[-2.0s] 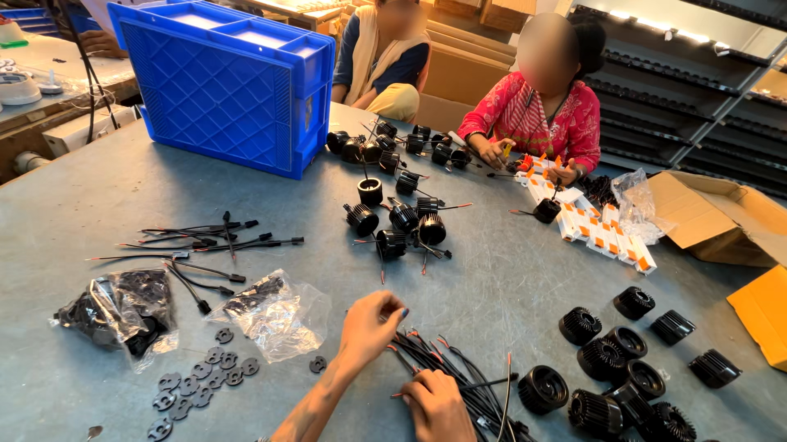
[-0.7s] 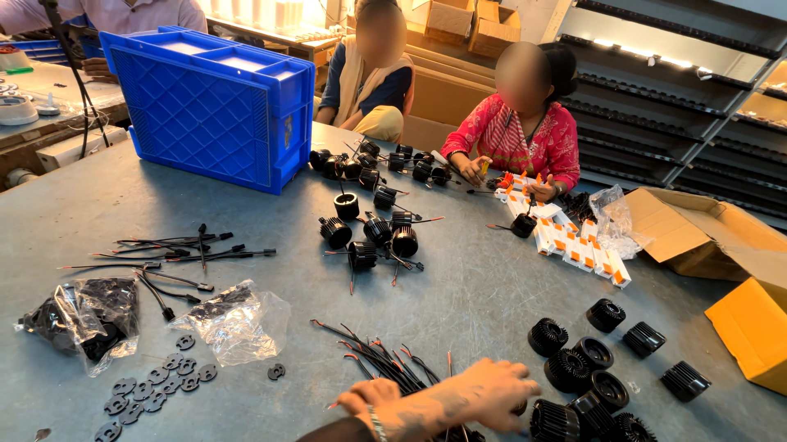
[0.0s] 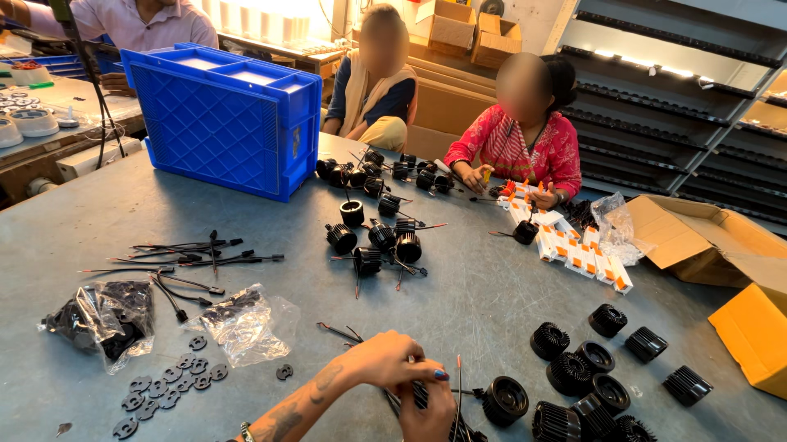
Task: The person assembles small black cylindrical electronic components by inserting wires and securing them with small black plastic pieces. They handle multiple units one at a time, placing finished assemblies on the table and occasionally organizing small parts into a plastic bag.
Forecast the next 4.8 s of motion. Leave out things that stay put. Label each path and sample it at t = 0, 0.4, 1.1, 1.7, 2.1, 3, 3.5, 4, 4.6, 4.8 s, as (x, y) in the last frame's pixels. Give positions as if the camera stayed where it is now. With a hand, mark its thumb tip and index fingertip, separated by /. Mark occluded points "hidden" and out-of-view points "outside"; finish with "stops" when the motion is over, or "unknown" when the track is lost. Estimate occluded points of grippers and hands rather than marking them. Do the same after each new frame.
black finned cylindrical housing: (556, 424) (556, 424) (556, 424) (556, 424) (570, 432) (354, 383) (345, 439) (300, 413) (307, 429) (315, 419)
black cable with red wire tips and connector: (465, 392) (422, 359) (404, 352) (362, 371) (363, 377) (413, 362) (433, 392) (374, 404) (383, 399) (389, 401)
left hand: (441, 374)/(414, 375) (398, 341)/(412, 336) (404, 319)/(418, 312) outside/(569, 393) outside/(579, 402) (377, 398)/(350, 362) outside/(355, 397) (280, 399)/(310, 386) (337, 430)/(311, 384) (347, 432)/(320, 376)
right hand: (408, 376)/(418, 362) (403, 374)/(431, 346) (406, 376)/(409, 351) (375, 388)/(373, 385) (380, 392)/(380, 387) (418, 373)/(413, 356) (408, 371)/(399, 355) (342, 390)/(342, 381) (367, 398)/(365, 387) (373, 402)/(371, 391)

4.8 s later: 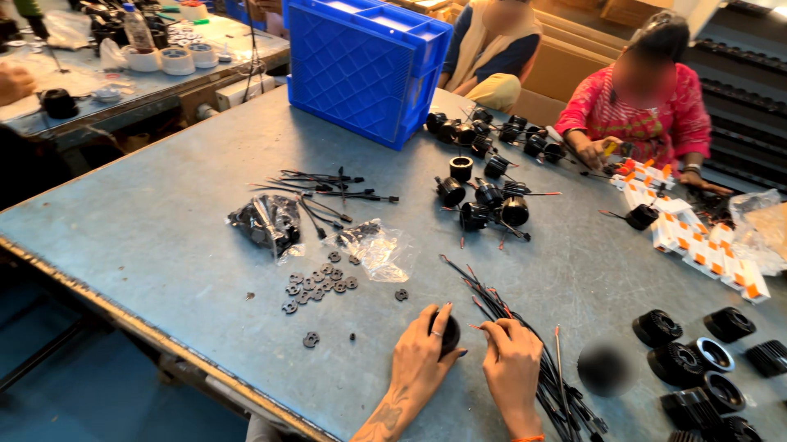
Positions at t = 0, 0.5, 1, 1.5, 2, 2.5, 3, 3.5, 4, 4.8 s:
black finned cylindrical housing: (445, 333) (443, 313) stops
black cable with red wire tips and connector: (502, 338) (487, 353) (475, 366) (479, 364) (482, 363) (480, 362) (481, 362) stops
flat black notched plastic disc: (401, 295) (401, 295) (401, 295) (401, 295) (401, 295) (401, 295) (401, 295) (401, 295) (404, 287) (418, 324)
tiny black plastic grommet: (352, 336) (351, 338) (350, 339) (431, 335) (425, 344) (429, 348) (427, 346) (406, 328) hidden hidden
left hand: (461, 353)/(445, 303) (364, 336)/(361, 317) (351, 339)/(348, 335) (422, 336)/(425, 325) (417, 346)/(419, 335) (422, 352)/(424, 341) (418, 347)/(420, 336) (399, 329)/(404, 322) (403, 306)/(411, 299) (418, 329)/(415, 315)
right hand: (487, 335)/(486, 326) (473, 345)/(467, 336) (447, 352)/(444, 347) (450, 345)/(446, 336) (446, 349)/(445, 339) (440, 348)/(442, 340) (448, 345)/(446, 338) (457, 339)/(454, 329) (456, 342)/(453, 333) (454, 335)/(456, 327)

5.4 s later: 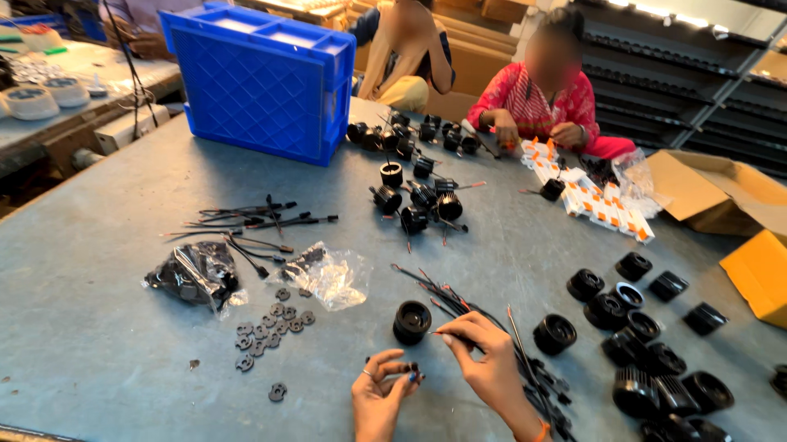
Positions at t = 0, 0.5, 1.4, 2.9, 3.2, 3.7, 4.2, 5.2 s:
black cable with red wire tips and connector: (482, 354) (469, 380) (463, 386) (453, 383) (458, 386) (454, 386) (446, 381) (465, 398)
flat black notched plastic disc: (413, 372) (413, 366) (415, 368) (408, 363) (419, 367) (448, 384) (448, 387) (500, 418)
left hand: (408, 377)/(401, 355) (409, 373)/(410, 353) (414, 379)/(413, 358) (399, 364)/(407, 358) (409, 373)/(413, 361) (420, 383)/(418, 368) (409, 373)/(415, 368) (399, 376)/(400, 367)
right hand: (447, 338)/(442, 332) (431, 359)/(427, 356) (431, 372)/(424, 360) (426, 375)/(426, 356) (430, 374)/(432, 371) (425, 378)/(426, 374) (417, 383)/(420, 363) (437, 382)/(434, 374)

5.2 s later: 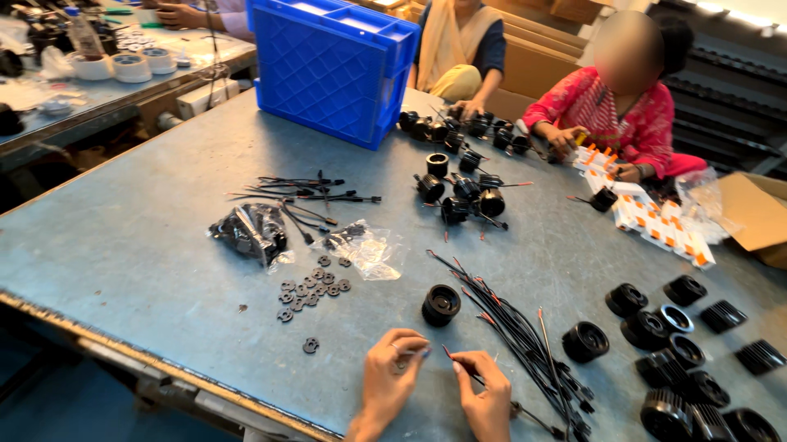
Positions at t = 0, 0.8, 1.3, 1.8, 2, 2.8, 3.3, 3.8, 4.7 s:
black cable with red wire tips and connector: (483, 383) (507, 395) (508, 396) (513, 401) (514, 400) (513, 396) (514, 400) (508, 402) (507, 405)
tiny black plastic grommet: (394, 333) (394, 333) (398, 329) (435, 355) (436, 356) (443, 363) stops
left hand: (422, 349)/(425, 341) (395, 339)/(392, 326) (401, 330)/(397, 323) (427, 351)/(431, 344) (424, 357)/(431, 348) (432, 363)/(437, 356) (433, 363)/(438, 356) (432, 362)/(438, 354) (440, 365)/(441, 362)
right hand: (458, 364)/(456, 356) (457, 370)/(451, 355) (445, 374)/(446, 364) (458, 368)/(457, 358) (462, 365)/(462, 361) (457, 368)/(459, 363) (459, 367)/(460, 361) (456, 372)/(454, 358) (453, 371)/(458, 356)

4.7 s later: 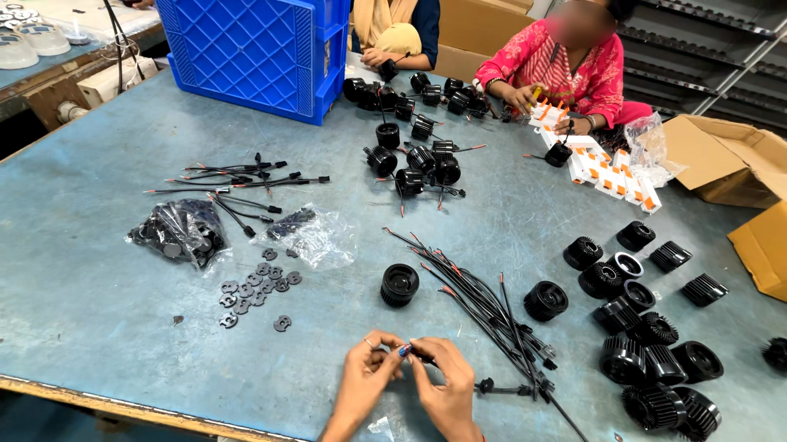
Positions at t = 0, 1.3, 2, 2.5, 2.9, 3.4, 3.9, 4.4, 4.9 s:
black finned cylindrical housing: (398, 285) (398, 285) (398, 285) (399, 290) (398, 312) (388, 323) (393, 326) stops
black cable with red wire tips and connector: (470, 382) (422, 367) (432, 365) (462, 315) (478, 323) (462, 340) (459, 344) (457, 347) (455, 353)
flat black notched plastic disc: (487, 386) hidden hidden hidden hidden (493, 355) (488, 357) (485, 357) (483, 371)
left hand: (401, 351)/(402, 347) (379, 337)/(381, 354) (392, 337)/(390, 348) (413, 302)/(398, 268) (380, 304)/(394, 285) (367, 312)/(385, 294) (374, 316)/(390, 298) stops
right hand: (413, 357)/(416, 341) (407, 368)/(413, 355) (413, 361)/(413, 337) (436, 305)/(432, 295) (446, 303)/(446, 299) (420, 328)/(422, 320) (414, 332)/(415, 321) (414, 338)/(412, 326) (414, 343)/(410, 330)

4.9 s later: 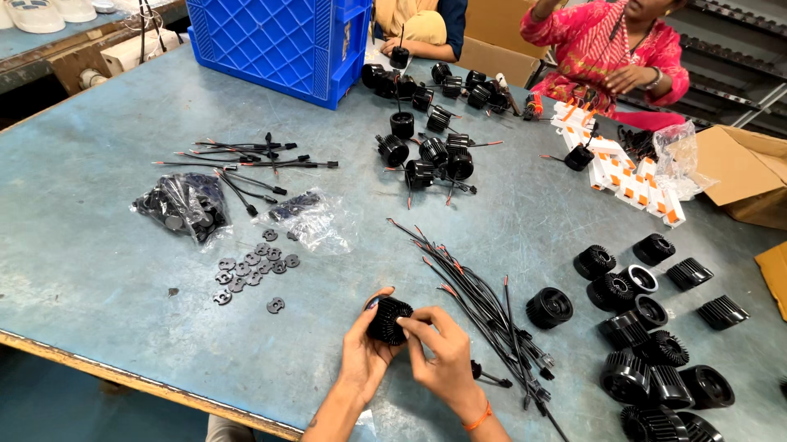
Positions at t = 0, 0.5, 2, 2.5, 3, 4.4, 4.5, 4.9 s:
black cable with red wire tips and connector: (448, 347) (444, 358) (441, 338) (422, 338) (427, 338) (435, 331) (435, 330) (440, 324)
flat black notched plastic disc: (475, 368) hidden hidden (430, 344) (437, 356) hidden hidden hidden
left hand: (372, 307)/(389, 290) (369, 305)/(384, 289) (394, 318)/(389, 298) (411, 326)/(380, 289) (372, 307)/(377, 284) (398, 328)/(378, 290) (402, 331)/(381, 290) (395, 327)/(380, 291)
right hand: (407, 333)/(404, 320) (405, 330)/(409, 315) (420, 319)/(420, 310) (434, 310)/(429, 292) (410, 320)/(402, 325) (410, 325)/(408, 329) (410, 324)/(408, 328) (416, 326)/(412, 320)

